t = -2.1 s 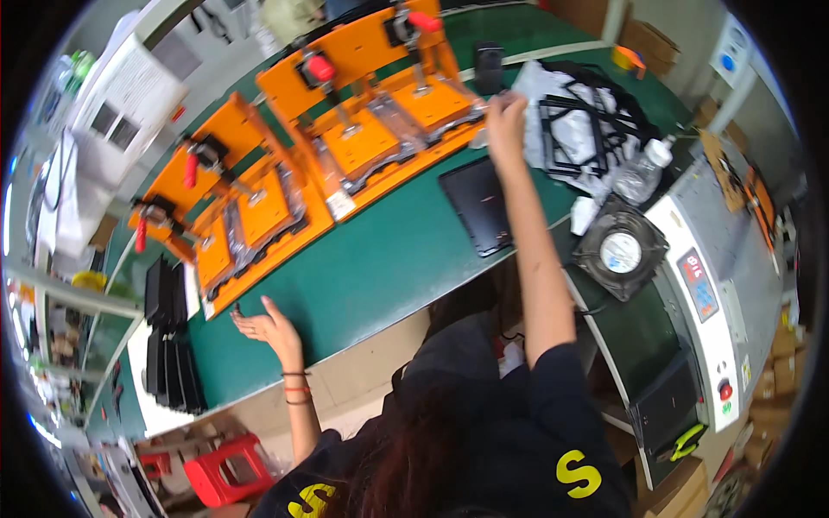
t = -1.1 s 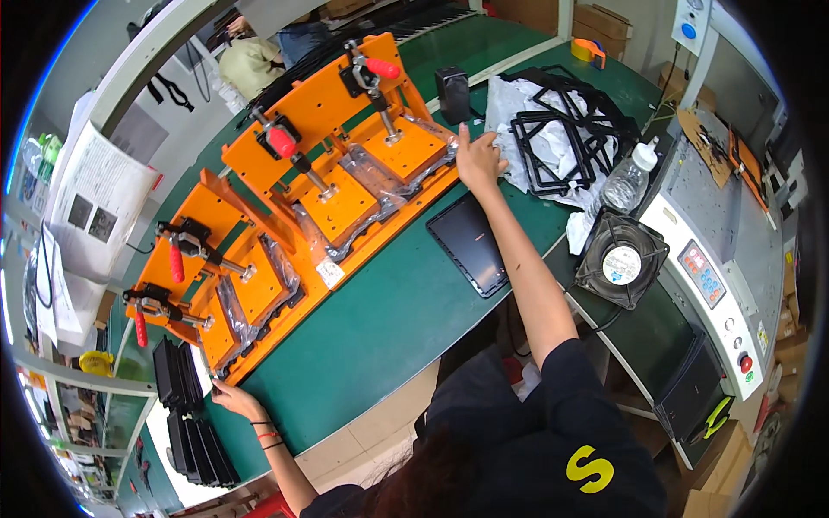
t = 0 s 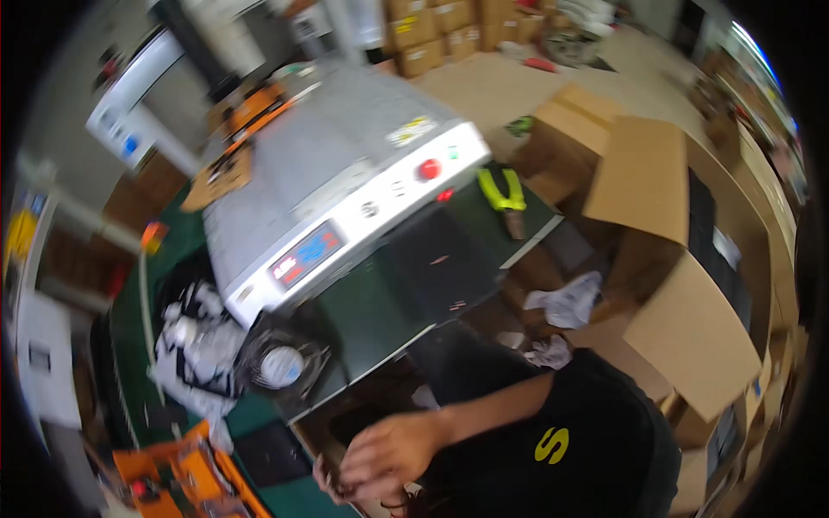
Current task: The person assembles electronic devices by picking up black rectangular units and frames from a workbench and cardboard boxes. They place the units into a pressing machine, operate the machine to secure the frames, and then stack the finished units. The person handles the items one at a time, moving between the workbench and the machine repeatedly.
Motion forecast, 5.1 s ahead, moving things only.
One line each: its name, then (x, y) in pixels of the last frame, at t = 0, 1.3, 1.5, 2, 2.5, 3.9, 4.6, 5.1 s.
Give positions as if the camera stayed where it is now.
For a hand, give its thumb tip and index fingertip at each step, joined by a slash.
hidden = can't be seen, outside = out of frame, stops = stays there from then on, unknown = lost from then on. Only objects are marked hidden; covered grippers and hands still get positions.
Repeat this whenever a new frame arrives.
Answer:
black rectangular plastic frame: hidden (727, 145) (500, 290) (427, 448) (423, 395) (399, 323) (405, 304) (405, 327)
left hand: (357, 458)/(322, 462) (353, 324)/(355, 307) (432, 410)/(413, 328) (390, 475)/(403, 453) (372, 393)/(364, 350) (291, 212)/(275, 213) (277, 180)/(222, 194) (273, 128)/(206, 139)
right hand: (377, 481)/(357, 475) (751, 182)/(744, 180) (597, 258)/(594, 276) (447, 405)/(447, 429) (481, 368)/(468, 374) (479, 333)/(463, 337) (484, 321)/(468, 321) (495, 343)/(485, 344)

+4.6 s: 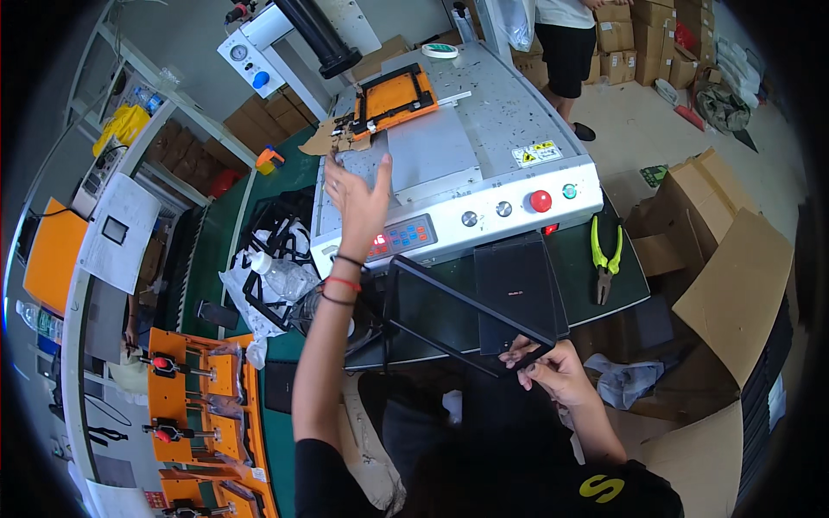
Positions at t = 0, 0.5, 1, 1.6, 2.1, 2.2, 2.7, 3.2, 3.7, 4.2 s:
black rectangular plastic frame: (392, 97) (392, 97) (392, 97) (394, 108) (374, 99) (360, 101) (253, 198) (275, 411) (288, 398) (344, 380)
black rectangular plastic frame: (464, 320) (457, 341) (441, 352) (430, 335) (499, 308) (504, 284) (412, 120) (372, 139) (359, 144) (359, 144)
left hand: (388, 159)/(334, 154) (400, 105)/(332, 98) (371, 95)/(316, 99) (415, 106)/(343, 86) (402, 91)/(323, 84) (397, 96)/(318, 84) (327, 237)/(223, 211) (315, 434)/(256, 445) (331, 432)/(269, 433) (389, 425)/(300, 416)
right hand: (524, 370)/(511, 362) (522, 395)/(514, 391) (514, 401)/(513, 405) (507, 391)/(490, 387) (547, 372)/(537, 363) (561, 353)/(546, 342) (480, 182)/(469, 158) (400, 156)/(399, 145) (574, 221)/(586, 190) (559, 219)/(583, 175)

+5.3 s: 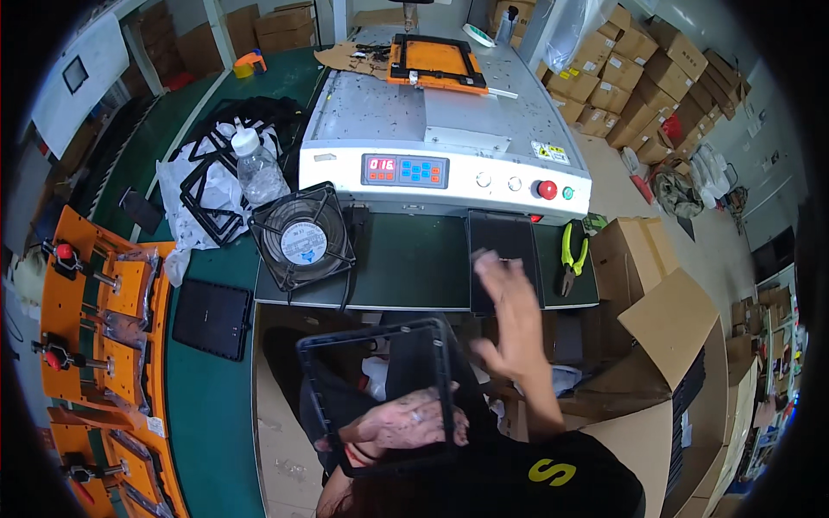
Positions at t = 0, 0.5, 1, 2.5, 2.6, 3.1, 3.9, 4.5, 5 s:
black rectangular plastic frame: (380, 395) (334, 361) (335, 347) (347, 350) (351, 361) (341, 333) (229, 422) (196, 397) (186, 398)
black tablet back panel with logo: (501, 259) (536, 260) (379, 332) (347, 349) (352, 359) (343, 335) (228, 425) (193, 398) (182, 399)
left hand: (376, 396)/(461, 377) (334, 366)/(385, 325) (329, 418)/(378, 333) (308, 405)/(367, 332) (330, 417)/(342, 348) (337, 386)/(297, 345) (195, 430)/(196, 403) (66, 338)/(39, 342) unknown
right hand: (478, 341)/(481, 266) (556, 300)/(553, 268) (416, 399)/(401, 398) (420, 353)/(412, 298) (413, 358)/(400, 329) (392, 357)/(389, 337) (301, 448)/(255, 417) (245, 433)/(228, 430) (224, 428)/(216, 429)

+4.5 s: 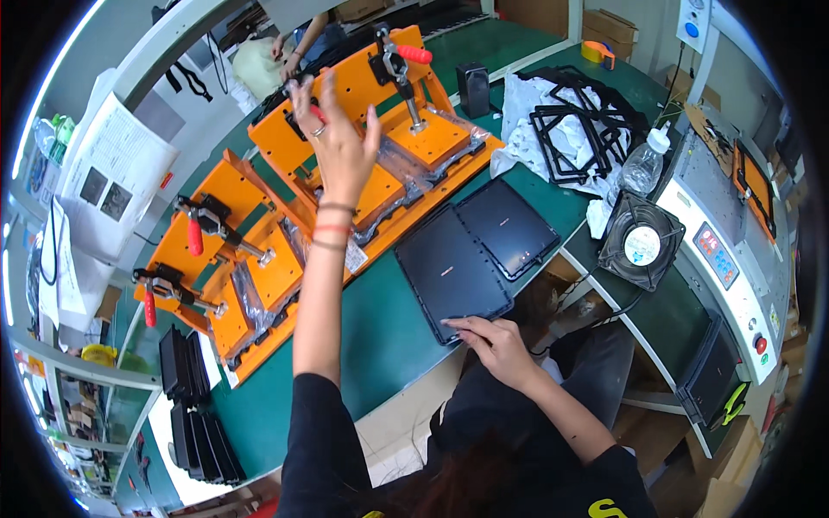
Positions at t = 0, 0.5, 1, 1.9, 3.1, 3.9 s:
black rectangular plastic frame: (451, 273) (428, 265) (385, 210) (374, 205) hidden hidden
black tablet back panel with logo: (449, 272) (427, 263) (388, 212) (376, 208) hidden hidden
black assembled tablet back cover: hidden (397, 196) hidden hidden (386, 213) (395, 231)
toggle clamp with red handle: (312, 119) (281, 52) (270, 67) stops
left hand: (356, 114)/(322, 86) (284, 19)/(282, 12) (266, 49)/(253, 48) (318, 181)/(322, 197) (302, 181)/(316, 180) (302, 182)/(314, 177)
right hand: (464, 337)/(452, 322) (443, 317)/(431, 310) (380, 233)/(372, 231) (374, 207)/(374, 204) (378, 205)/(376, 218) (407, 251)/(407, 258)

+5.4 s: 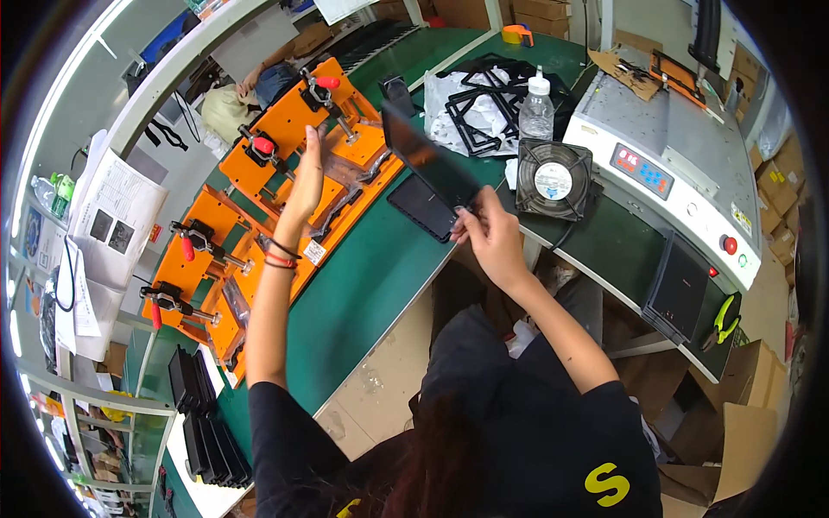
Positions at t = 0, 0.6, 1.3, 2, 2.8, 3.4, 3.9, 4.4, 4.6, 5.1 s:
black rectangular plastic frame: hidden hidden hidden hidden hidden hidden (518, 305) (526, 288) (514, 288) (509, 291)
black assembled tablet back cover: (431, 158) (439, 204) (439, 201) hidden hidden hidden (436, 199) stops
left hand: (314, 130)/(334, 122) (395, 145)/(418, 157) (416, 163)/(416, 153) (493, 306)/(493, 292) (483, 310)/(489, 286) (487, 317)/(491, 291) (507, 305)/(519, 307) (507, 264)/(519, 279) (501, 261)/(509, 275) (498, 259)/(505, 269)
right hand: (462, 210)/(467, 206) (464, 233)/(459, 201) (465, 242)/(468, 204) (716, 482)/(733, 470) unknown

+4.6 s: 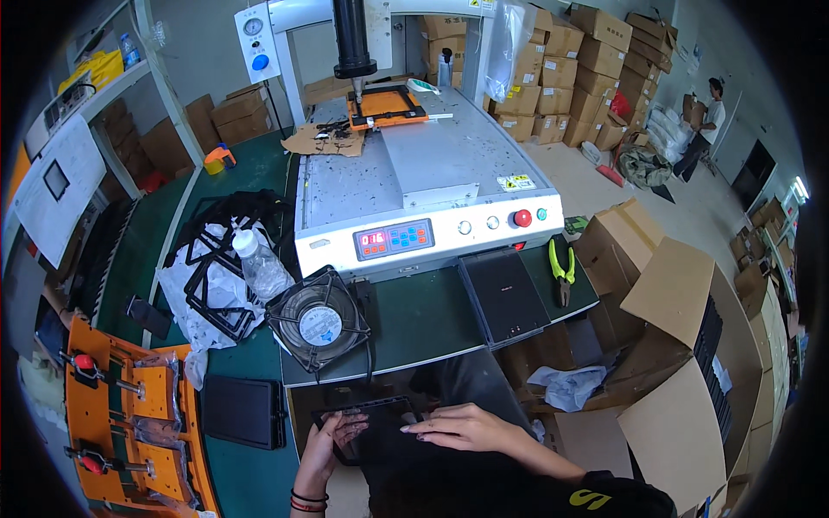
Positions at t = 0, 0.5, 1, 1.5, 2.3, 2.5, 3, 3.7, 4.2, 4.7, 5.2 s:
black rectangular plastic frame: (386, 105) (386, 105) (386, 105) (386, 105) (386, 105) (386, 105) (386, 105) (386, 105) (386, 105) (395, 146) (241, 362)
black rectangular plastic frame: (368, 429) (367, 435) (372, 444) (385, 440) (402, 428) (407, 427) (487, 359) (528, 362) (516, 372) (520, 373) (433, 127)
left hand: (336, 411)/(353, 412) (333, 411)/(346, 411) (340, 412)/(351, 413) (354, 422)/(362, 418) (377, 408)/(384, 408) (383, 407)/(390, 408) (393, 352)/(379, 341) (389, 147)/(381, 132) (404, 134)/(352, 111) (422, 129)/(348, 112) (343, 420)/(129, 300)
right hand: (427, 441)/(407, 427) (420, 455)/(402, 441) (421, 473)/(395, 461) (453, 475)/(433, 468) (454, 467)/(430, 459) (448, 469)/(426, 463) (547, 375)/(539, 371) (573, 375)/(569, 374) (563, 384)/(558, 380) (571, 381)/(566, 378) (451, 166)/(441, 158)

